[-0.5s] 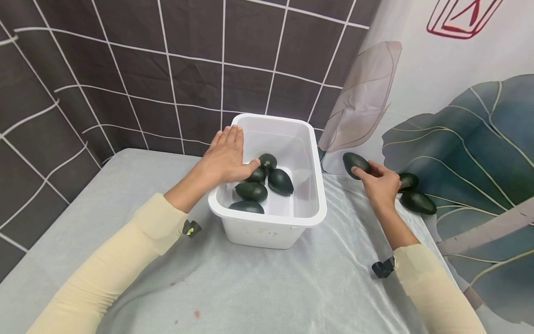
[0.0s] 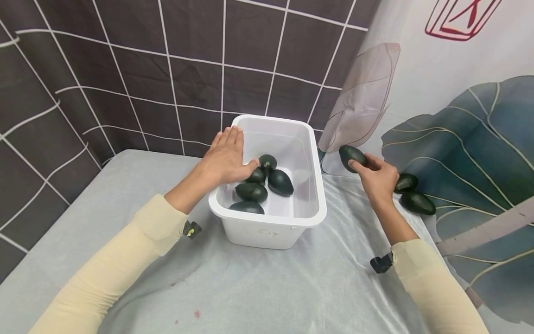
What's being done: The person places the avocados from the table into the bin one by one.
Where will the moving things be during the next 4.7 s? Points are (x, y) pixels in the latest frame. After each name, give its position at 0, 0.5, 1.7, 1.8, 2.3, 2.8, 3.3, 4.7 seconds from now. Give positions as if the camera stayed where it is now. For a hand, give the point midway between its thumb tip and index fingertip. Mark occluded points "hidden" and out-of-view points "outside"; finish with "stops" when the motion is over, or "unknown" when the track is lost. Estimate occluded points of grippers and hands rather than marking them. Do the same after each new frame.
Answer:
dark green avocado: (353, 159) (350, 153) (342, 144) (342, 144) (341, 139) (339, 139) (338, 135) (323, 123)
right hand: (364, 155) (361, 150) (355, 141) (354, 140) (352, 135) (350, 135) (349, 132) (333, 121)

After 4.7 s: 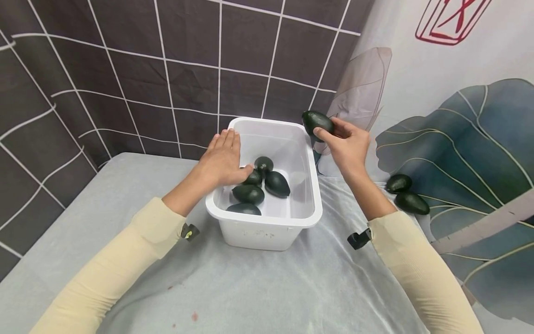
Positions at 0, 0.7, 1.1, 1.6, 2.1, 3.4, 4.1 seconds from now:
dark green avocado: (318, 125) (302, 127) (296, 131) (279, 168) stops
right hand: (328, 122) (311, 124) (305, 128) (307, 131) (310, 132) (321, 140) (328, 144)

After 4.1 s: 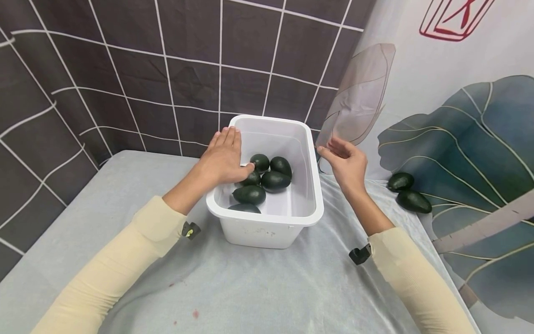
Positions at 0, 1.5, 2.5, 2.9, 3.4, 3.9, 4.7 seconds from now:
right hand: (329, 143) (343, 156) (355, 160) (359, 162) (369, 165) (375, 168) (397, 176)

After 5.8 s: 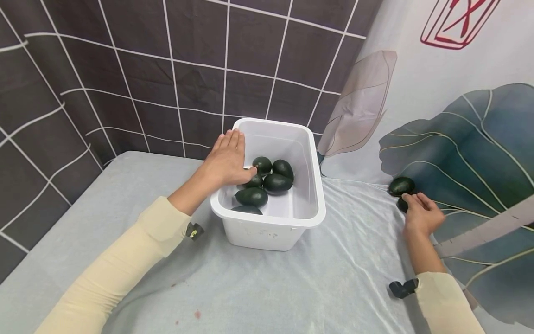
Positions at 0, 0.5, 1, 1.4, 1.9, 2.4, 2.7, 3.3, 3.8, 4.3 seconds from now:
right hand: (416, 192) (432, 197) (438, 202) (435, 203) (424, 206) (420, 206) (420, 205) (422, 205) (420, 202) (416, 197)

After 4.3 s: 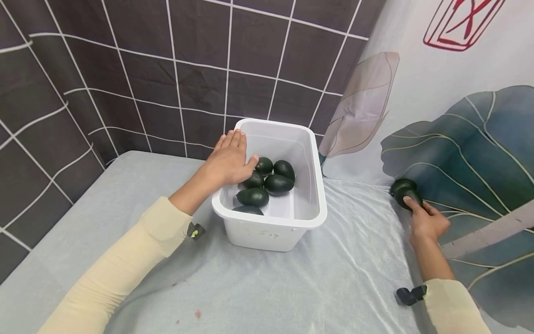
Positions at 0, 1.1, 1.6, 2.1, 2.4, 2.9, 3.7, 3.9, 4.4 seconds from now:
dark green avocado: (408, 198) (397, 187) (394, 183) (387, 176) (383, 174) (376, 167) (366, 158) (364, 156) (363, 151)
right hand: (418, 199) (409, 188) (406, 183) (397, 175) (392, 173) (385, 166) (376, 157) (374, 155) (373, 150)

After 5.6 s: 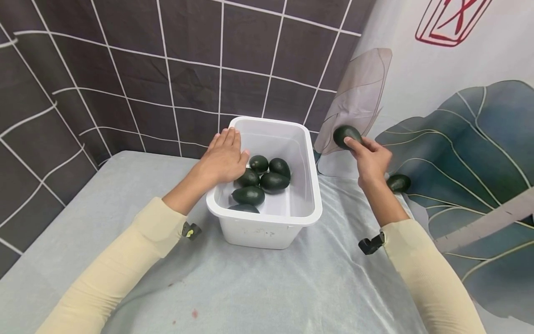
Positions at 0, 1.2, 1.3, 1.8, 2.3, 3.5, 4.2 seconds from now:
dark green avocado: (347, 137) (340, 128) (340, 127) (335, 122) (327, 118) (303, 119) (268, 168)
right hand: (357, 135) (349, 125) (349, 125) (342, 121) (336, 117) (311, 117) (300, 125)

